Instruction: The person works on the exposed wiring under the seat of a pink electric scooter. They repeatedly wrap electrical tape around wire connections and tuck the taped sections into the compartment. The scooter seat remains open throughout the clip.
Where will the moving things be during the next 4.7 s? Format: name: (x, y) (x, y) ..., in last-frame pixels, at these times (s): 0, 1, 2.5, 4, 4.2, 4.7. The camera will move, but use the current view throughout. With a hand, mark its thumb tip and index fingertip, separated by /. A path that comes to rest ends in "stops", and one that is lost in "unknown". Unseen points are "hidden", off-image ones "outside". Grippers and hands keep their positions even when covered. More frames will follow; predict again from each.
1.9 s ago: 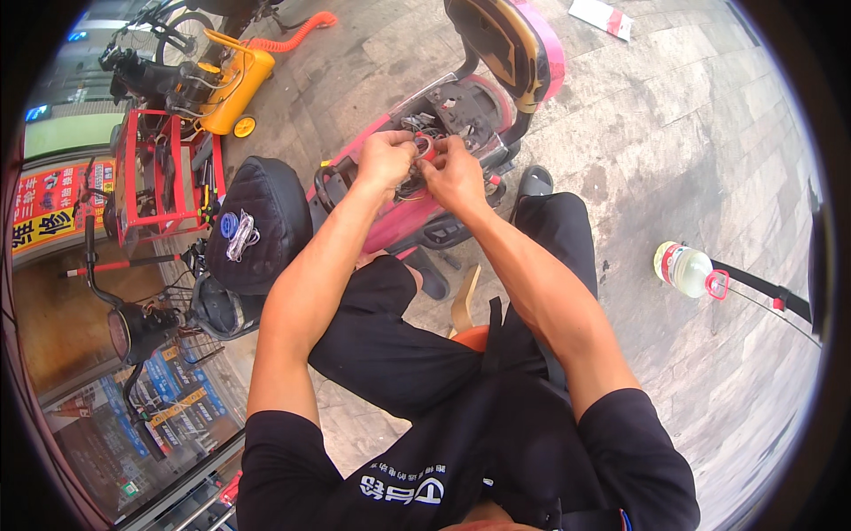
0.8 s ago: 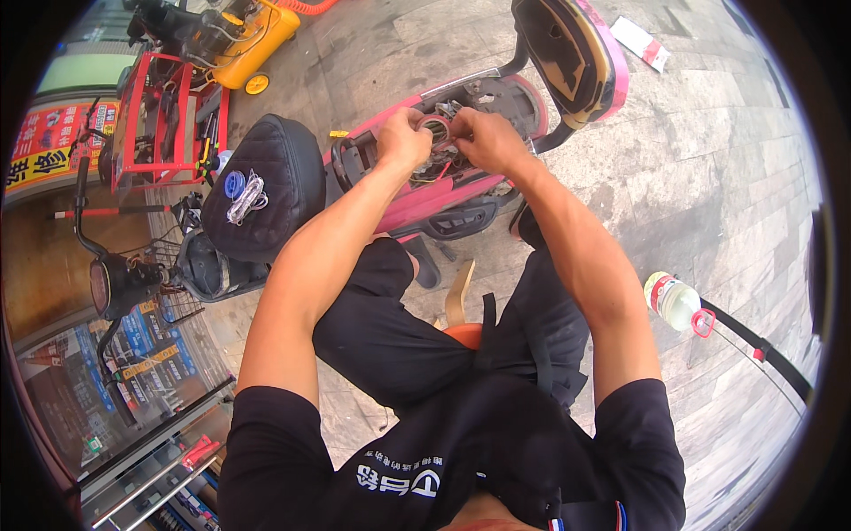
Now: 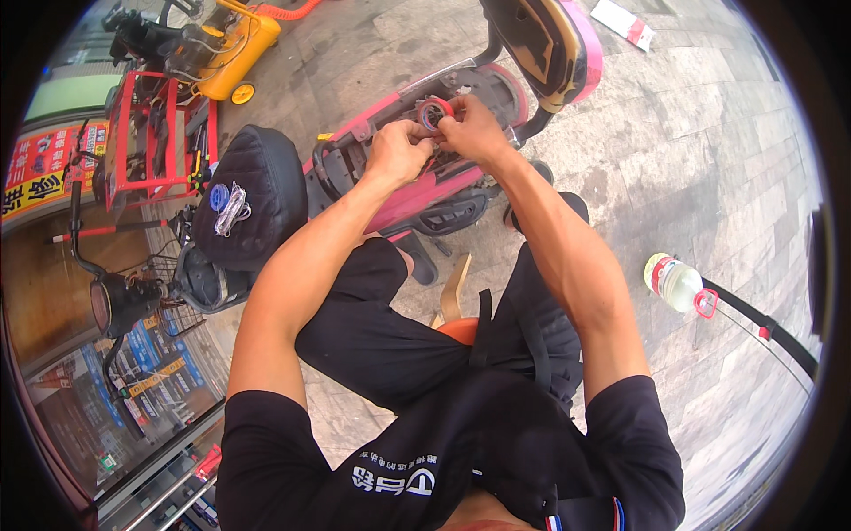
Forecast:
red electrical tape roll: (435, 115) (419, 111) (438, 110) (462, 143) hidden hidden
red and black scooter wires: (431, 143) (409, 152) (431, 155) (448, 143) (454, 132) (475, 122)
left hand: (428, 141)/(424, 137) (412, 125)/(411, 134) (429, 131)/(427, 142) (453, 127)/(456, 132) (452, 125)/(463, 128) (481, 112)/(477, 127)
right hand: (438, 118)/(443, 112) (430, 125)/(432, 95) (437, 110)/(461, 97) (451, 127)/(462, 129) (452, 120)/(468, 127) (472, 124)/(480, 115)

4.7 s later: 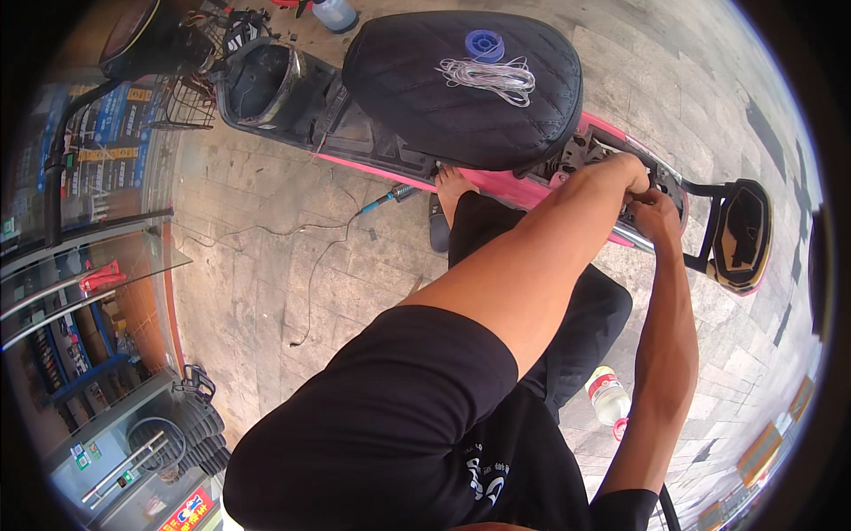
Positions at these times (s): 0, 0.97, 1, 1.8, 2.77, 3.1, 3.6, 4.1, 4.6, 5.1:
red electrical tape roll: hidden hidden hidden hidden hidden hidden hidden (594, 291) (583, 304) (572, 307)
red and black scooter wires: (630, 199) (626, 202) (628, 201) (612, 193) (612, 190) (613, 189) (603, 192) (592, 174) (601, 168) (592, 168)
left hand: (638, 197)/(628, 203) (639, 198)/(629, 202) (639, 197)/(628, 201) (632, 194)/(622, 196) (627, 187)/(622, 191) (625, 183)/(622, 187) (612, 180)/(614, 181) (599, 172)/(584, 159) (587, 162)/(584, 157) (600, 162)/(587, 149)
right hand: (633, 201)/(636, 198) (635, 203)/(633, 204) (635, 202)/(632, 204) (623, 197)/(623, 191) (625, 195)/(623, 190) (622, 191)/(621, 186) (609, 215)/(604, 208) (589, 278)/(584, 275) (585, 293)/(582, 289) (589, 292)/(584, 290)

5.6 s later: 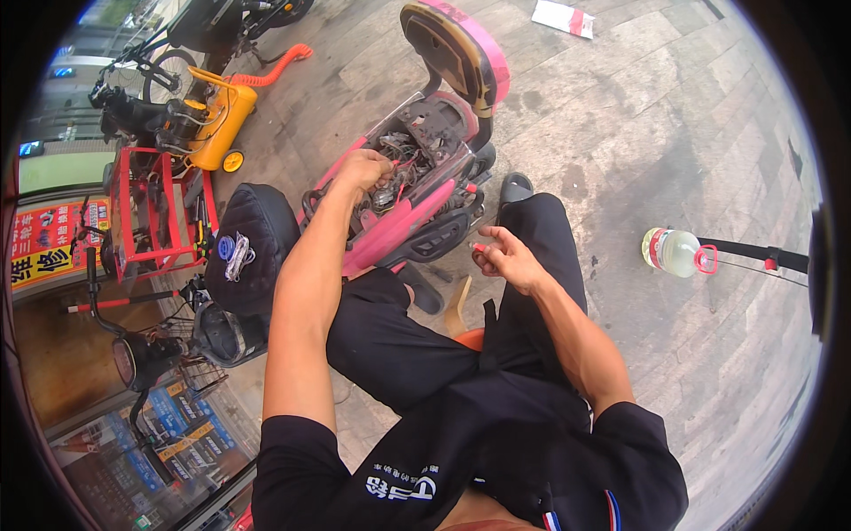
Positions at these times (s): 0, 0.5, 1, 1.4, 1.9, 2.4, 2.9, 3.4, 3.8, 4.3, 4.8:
red electrical tape roll: (484, 254) (480, 261) (487, 249) (489, 250) (490, 250) (485, 242) (486, 246) (423, 211) (415, 236) (425, 237) (436, 179)
right hand: (486, 250)/(479, 235) (482, 259)/(475, 242) (488, 253)/(482, 227) (487, 253)/(482, 231) (489, 256)/(485, 226) (486, 255)/(481, 213) (484, 254)/(479, 213) (421, 212)/(407, 170) (411, 228)/(401, 185) (429, 238)/(413, 185) (442, 187)/(429, 157)

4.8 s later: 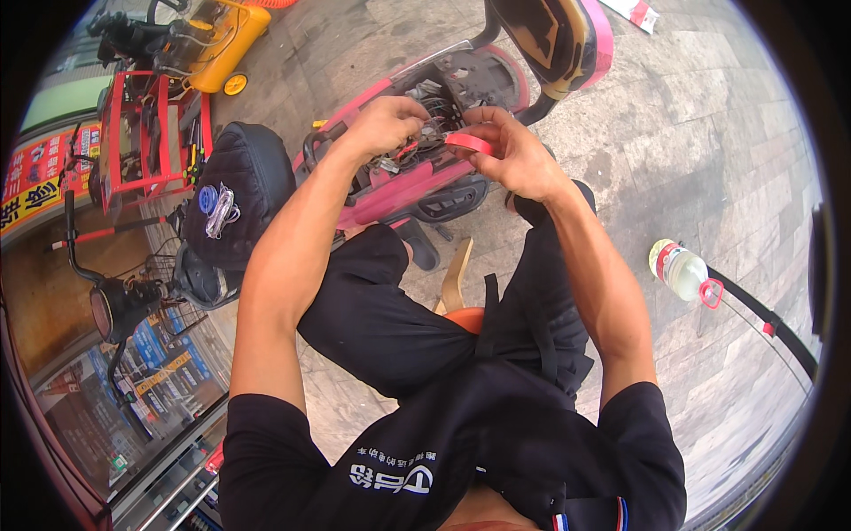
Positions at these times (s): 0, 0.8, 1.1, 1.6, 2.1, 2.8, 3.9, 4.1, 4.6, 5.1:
red electrical tape roll: (469, 146) (481, 160) (482, 166) (485, 162) (485, 161) (449, 118) (448, 119) (450, 117) (455, 119) (457, 113)
red and black scooter wires: (420, 133) (427, 124) (422, 126) (428, 124) (422, 122) (421, 129) (428, 130) (430, 127) (433, 122) (435, 120)
left hand: (417, 125)/(424, 120) (424, 117)/(422, 113) (422, 113)/(423, 117) (430, 115)/(424, 119) (419, 114)/(419, 117) (417, 117)/(423, 103) (421, 122)/(431, 106) stops
right hand: (475, 158)/(465, 118) (480, 168)/(476, 149) (483, 178)/(476, 159) (487, 171)/(479, 154) (485, 166)/(479, 151) (451, 109)/(453, 102) (441, 99)/(443, 92) (445, 104)/(444, 100) (450, 109)/(453, 99) (449, 100)/(451, 90)

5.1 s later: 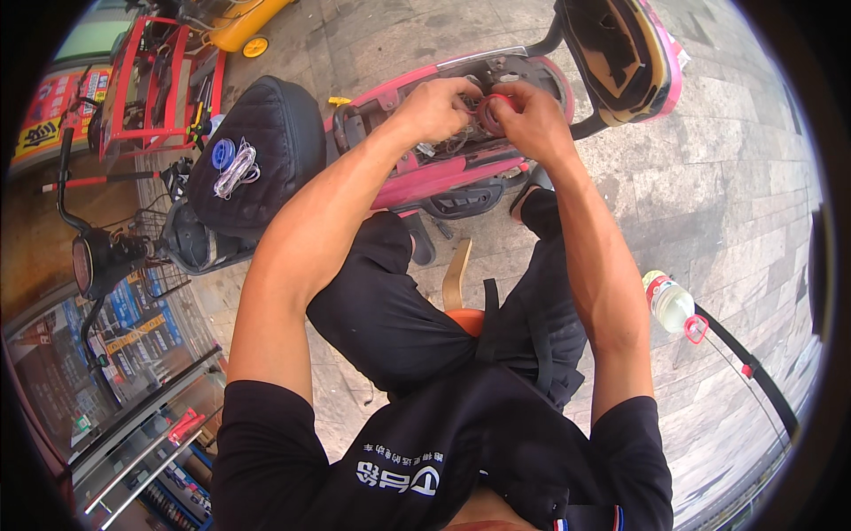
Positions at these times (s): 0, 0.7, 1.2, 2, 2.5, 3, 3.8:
right hand: (493, 100)/(495, 91) (503, 99)/(502, 93) (500, 97)/(499, 92) (498, 113)/(497, 104) (487, 115)/(488, 108) (488, 114)/(488, 107) (491, 114)/(493, 103)

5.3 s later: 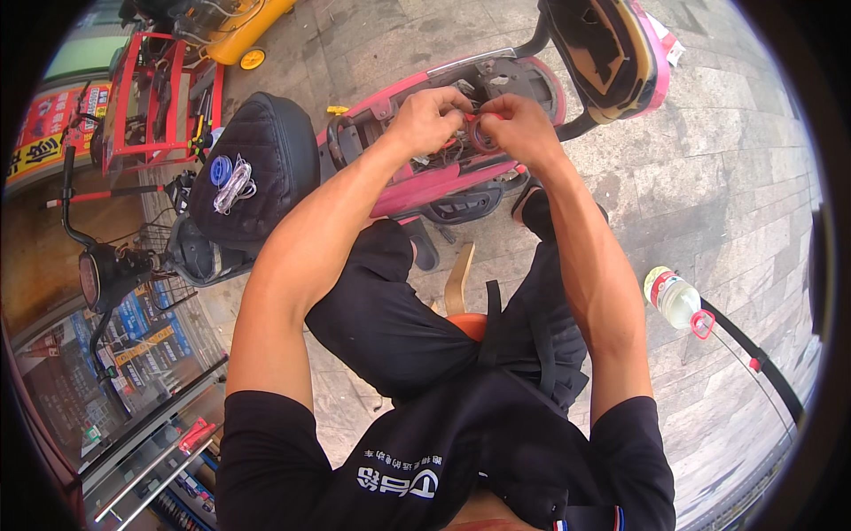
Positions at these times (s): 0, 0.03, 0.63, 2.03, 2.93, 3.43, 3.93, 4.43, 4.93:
red electrical tape roll: (488, 133) (488, 133) (490, 123) (483, 135) (478, 129) (473, 122) (472, 117) (468, 127) (466, 133)
red and black scooter wires: (464, 130) (464, 130) (465, 126) (456, 132) (452, 126) (448, 123) (448, 123) (448, 125) (446, 131)
left hand: (454, 114)/(463, 108) (454, 115)/(464, 109) (454, 121)/(465, 107) (465, 121)/(459, 125) (467, 106)/(460, 118) (454, 106)/(453, 118) (456, 102)/(454, 115) (455, 106)/(447, 115) (453, 112)/(446, 121)
right hand: (483, 120)/(485, 114) (483, 120)/(486, 114) (488, 108)/(488, 103) (481, 126)/(483, 117) (479, 123)/(479, 112) (474, 110)/(477, 98) (476, 115)/(475, 96) (474, 136)/(468, 116) (478, 149)/(465, 123)

